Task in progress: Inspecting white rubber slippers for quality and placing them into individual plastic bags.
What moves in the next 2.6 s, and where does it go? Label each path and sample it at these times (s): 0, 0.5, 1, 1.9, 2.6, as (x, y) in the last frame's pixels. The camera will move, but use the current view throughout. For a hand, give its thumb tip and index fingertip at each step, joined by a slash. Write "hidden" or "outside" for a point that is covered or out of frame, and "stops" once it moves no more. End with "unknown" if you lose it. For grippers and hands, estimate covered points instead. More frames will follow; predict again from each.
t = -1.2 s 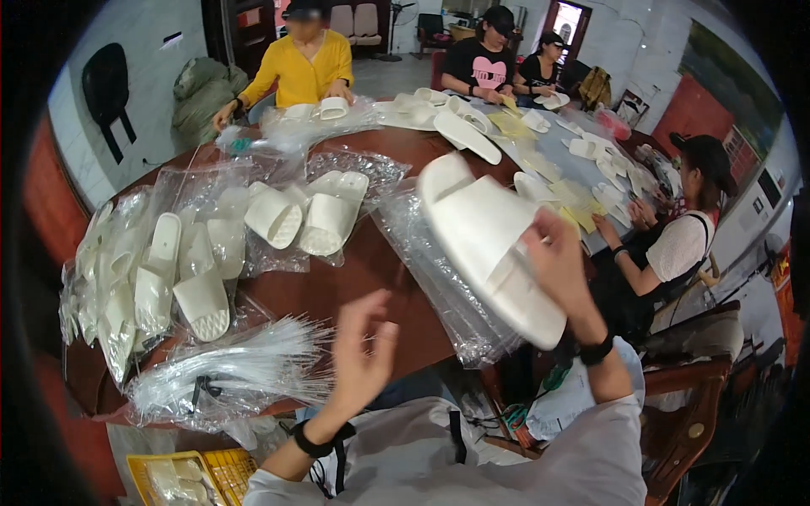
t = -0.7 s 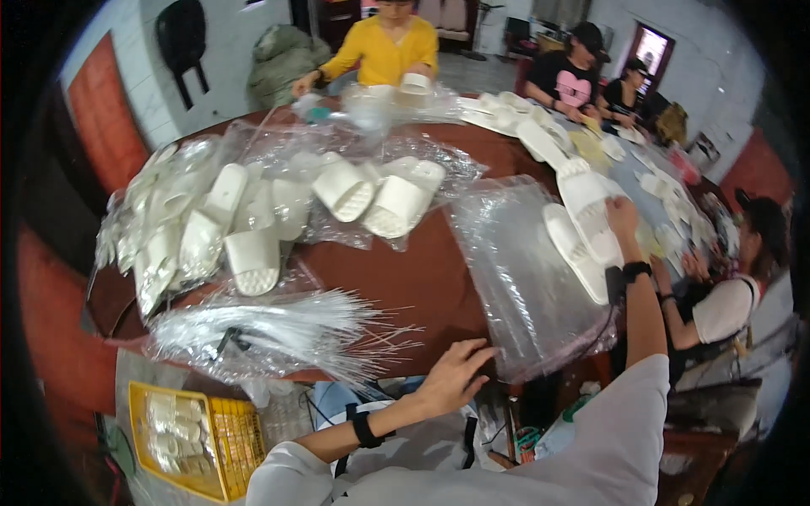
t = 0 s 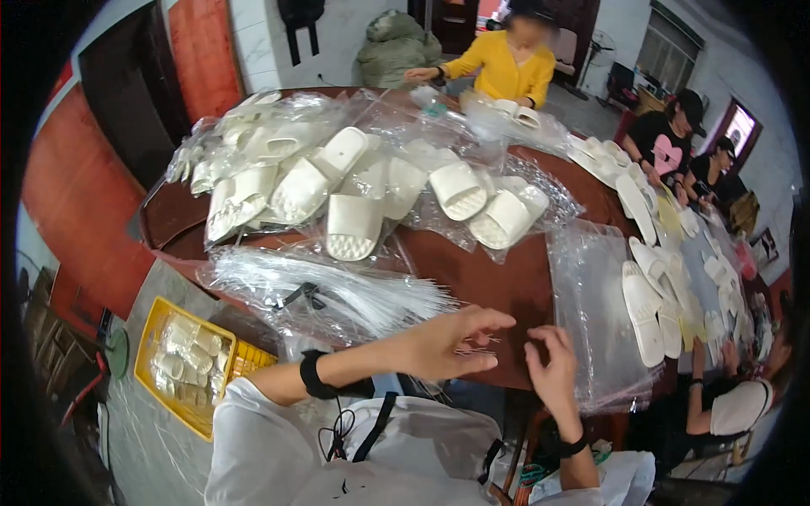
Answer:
white rubber slipper: (319, 173) (325, 170) (315, 163) (466, 245) (478, 270)
white rubber slipper: (357, 210) (357, 210) (347, 205) (418, 267) (426, 232)
clear plastic bag: (361, 177) (364, 175) (357, 175) (429, 242) (398, 156)
left hand: (491, 364)/(511, 322) (311, 192)/(289, 196) (287, 178)/(297, 192) (418, 157)/(425, 164) (405, 32)/(408, 27)
right hand: (532, 346)/(536, 333) (514, 353)/(515, 341) stops

